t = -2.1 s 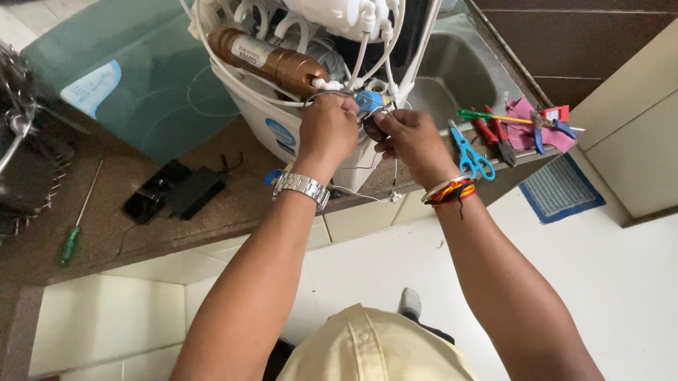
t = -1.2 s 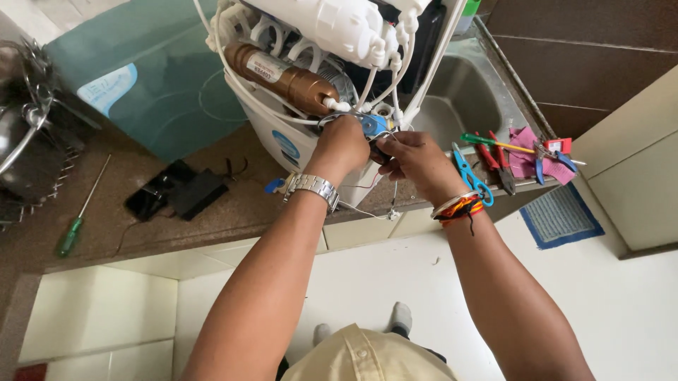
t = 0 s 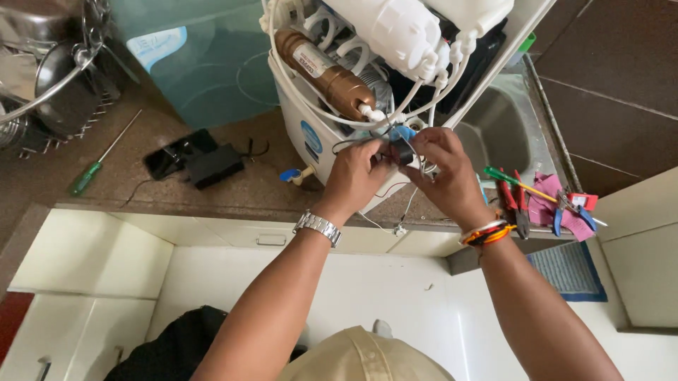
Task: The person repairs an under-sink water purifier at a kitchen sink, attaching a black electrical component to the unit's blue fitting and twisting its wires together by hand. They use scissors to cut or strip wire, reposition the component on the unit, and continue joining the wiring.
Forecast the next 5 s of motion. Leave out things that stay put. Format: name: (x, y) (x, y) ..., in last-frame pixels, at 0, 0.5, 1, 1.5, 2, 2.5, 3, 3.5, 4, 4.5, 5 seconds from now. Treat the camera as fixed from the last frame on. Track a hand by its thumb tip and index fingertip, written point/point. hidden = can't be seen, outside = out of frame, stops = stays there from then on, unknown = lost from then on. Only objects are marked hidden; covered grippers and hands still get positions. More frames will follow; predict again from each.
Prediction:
black electrical tape roll: (400, 152) (403, 149) (402, 147) (395, 150) (398, 155) (395, 151) (381, 138) (385, 140) (387, 141) (393, 148) (395, 149)
thin electrical wires: (383, 145) (385, 145) (386, 152) (379, 149) (378, 148) (377, 148) (369, 142) hidden hidden hidden (401, 156)
left hand: (391, 161)/(391, 154) (395, 166)/(391, 158) (394, 156)/(393, 153) (390, 166)/(392, 159) (391, 164)/(390, 157) (388, 164)/(389, 158) (384, 151)/(382, 160) (378, 167)/(377, 158) (383, 156)/(384, 141) (387, 161)/(384, 141) (389, 161)/(382, 151)
right hand: (404, 171)/(413, 148) (401, 168)/(412, 144) (407, 161)/(411, 149) (416, 151)/(429, 127) (405, 145)/(430, 116) (406, 147)/(426, 121) (396, 161)/(390, 144) (401, 156)/(391, 125) (402, 162)/(386, 127) (401, 168)/(391, 132) (395, 175)/(411, 155)

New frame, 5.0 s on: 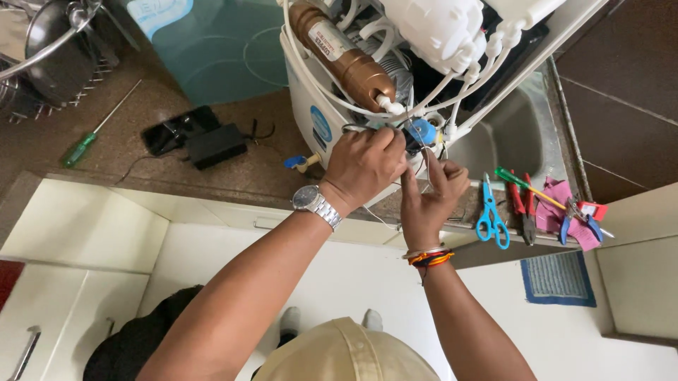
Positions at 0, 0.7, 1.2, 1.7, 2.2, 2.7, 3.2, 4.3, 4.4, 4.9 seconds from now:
black electrical tape roll: (411, 143) (410, 153) (416, 163) (413, 156) (394, 140) (400, 135) (402, 148) hidden hidden (407, 156)
thin electrical wires: (416, 150) (415, 150) (415, 148) (398, 146) (392, 144) (404, 154) (406, 164) (419, 152) (418, 154) (416, 147)
left hand: (403, 155)/(396, 143) (404, 154)/(401, 149) (402, 146)/(397, 148) (400, 168)/(394, 156) (397, 151)/(385, 124) (391, 153)/(397, 142) (391, 155)/(399, 130) (398, 152)/(397, 149) stops
right hand: (405, 170)/(425, 151) (406, 163)/(425, 154) (411, 169)/(431, 164) (424, 146)/(433, 138) (405, 161)/(400, 144) (414, 155)/(407, 130) (412, 163)/(408, 133) (391, 172)/(414, 154) (396, 164)/(414, 154) (398, 165)/(416, 159)

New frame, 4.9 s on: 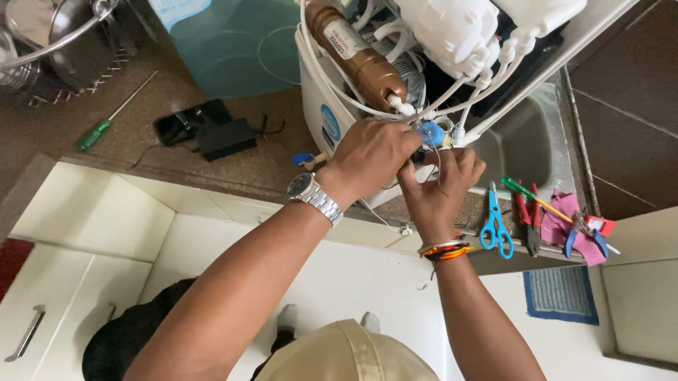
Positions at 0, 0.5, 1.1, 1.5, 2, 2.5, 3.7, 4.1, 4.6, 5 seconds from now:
black electrical tape roll: (418, 156) (426, 161) (430, 164) (421, 140) (416, 140) (415, 138) hidden (436, 161) (414, 136) (413, 147)
thin electrical wires: (428, 147) (420, 147) (414, 157) (402, 147) (404, 150) (411, 147) (439, 154) (422, 149) (401, 135) (408, 140)
left hand: (407, 151)/(408, 148) (409, 159)/(413, 155) (406, 160)/(411, 155) (410, 162)/(414, 152) (402, 165)/(404, 159) (412, 163)/(420, 149) (422, 155)/(422, 150) (416, 154)/(414, 153) (414, 159)/(406, 156) (411, 159)/(413, 137)
right hand: (408, 165)/(427, 160) (419, 174)/(441, 166) (430, 172)/(446, 173) (434, 150)/(435, 132) (424, 150)/(418, 128) (426, 145)/(430, 134) (413, 167)/(433, 161) (427, 170)/(446, 169) (427, 137)/(425, 136) (421, 130)/(437, 139)

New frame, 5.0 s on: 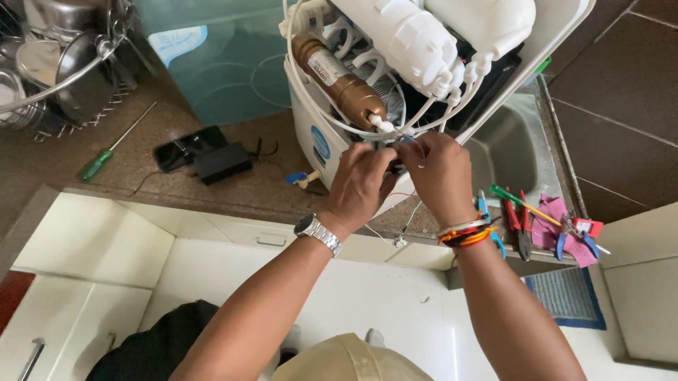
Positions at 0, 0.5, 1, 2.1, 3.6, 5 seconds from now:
black electrical tape roll: (395, 162) (395, 148) hidden (410, 184) (403, 180) (409, 181)
thin electrical wires: (390, 156) (399, 161) (407, 166) (405, 168) (396, 157) (411, 167)
left hand: (394, 174)/(394, 153) (394, 172)/(408, 150) (397, 172)/(388, 160) (395, 168)/(395, 176) (395, 160)/(393, 150) (395, 174)/(392, 174)
right hand: (402, 146)/(417, 154) (391, 186)/(406, 166) (386, 179)/(403, 169) (403, 192)/(414, 187) (392, 181)/(408, 167) (401, 192)/(413, 189)

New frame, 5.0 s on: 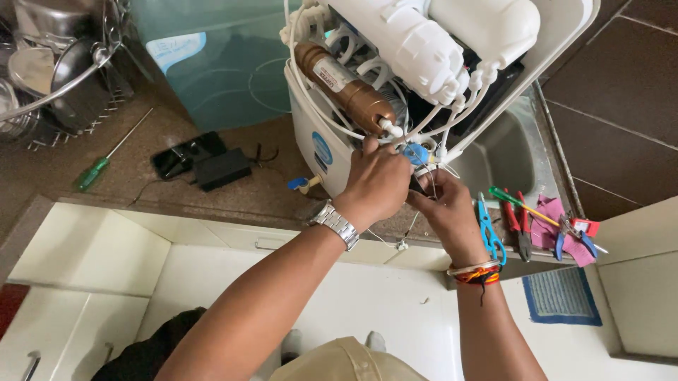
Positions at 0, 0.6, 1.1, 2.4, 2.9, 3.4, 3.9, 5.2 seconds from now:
black electrical tape roll: (415, 184) (408, 187) (414, 195) (413, 220) (414, 215) (412, 214) (414, 216) (419, 235)
blue-handled scissors: (487, 230) (487, 230) (487, 230) (494, 247) (493, 235) (477, 222) (474, 222) (478, 231)
thin electrical wires: (417, 170) (412, 173) (407, 186) stops
left hand: (402, 178)/(398, 177) (404, 169)/(395, 177) (412, 186)/(393, 182) (429, 221)/(407, 215) (426, 220)/(405, 214) (424, 222)/(403, 215) (426, 222)/(405, 213) (427, 246)/(409, 227)
right hand: (407, 195)/(420, 192) (406, 198)/(412, 200) (411, 210)/(411, 206) (516, 268)/(507, 269) (515, 242)/(509, 255) (494, 229)/(491, 239) (487, 233)/(490, 240) (477, 247)/(499, 248)

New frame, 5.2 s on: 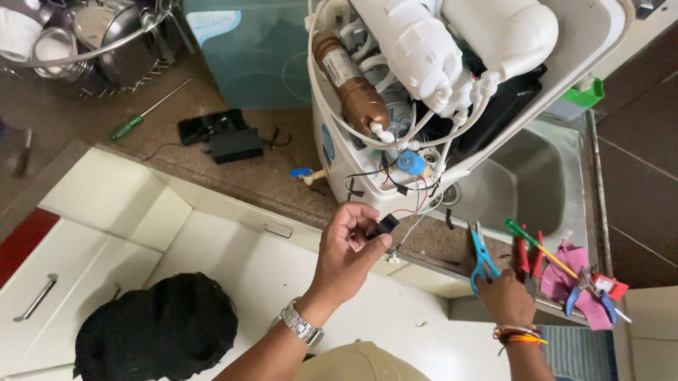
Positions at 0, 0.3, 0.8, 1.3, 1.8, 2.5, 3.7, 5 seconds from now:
black electrical tape roll: (383, 226) (364, 217) (360, 214) (366, 214) (363, 216) (362, 215) (444, 252) (430, 231)
thin electrical wires: (392, 182) (392, 182) (393, 178) (397, 182) (401, 179) (397, 180) (403, 180) (376, 178)
left hand: (388, 239)/(376, 217) (370, 230)/(363, 209) (364, 228)/(361, 206) (369, 226)/(367, 204) (366, 229)/(363, 204) (363, 228)/(361, 205) (394, 191)/(382, 177) (354, 200)/(361, 183)
right hand: (477, 274)/(504, 282) (471, 280)/(496, 284) (409, 200)/(408, 178) (403, 194)/(408, 183) (399, 187)/(404, 178) (400, 188)/(401, 181) (442, 261)/(449, 248) (375, 181)/(365, 197)

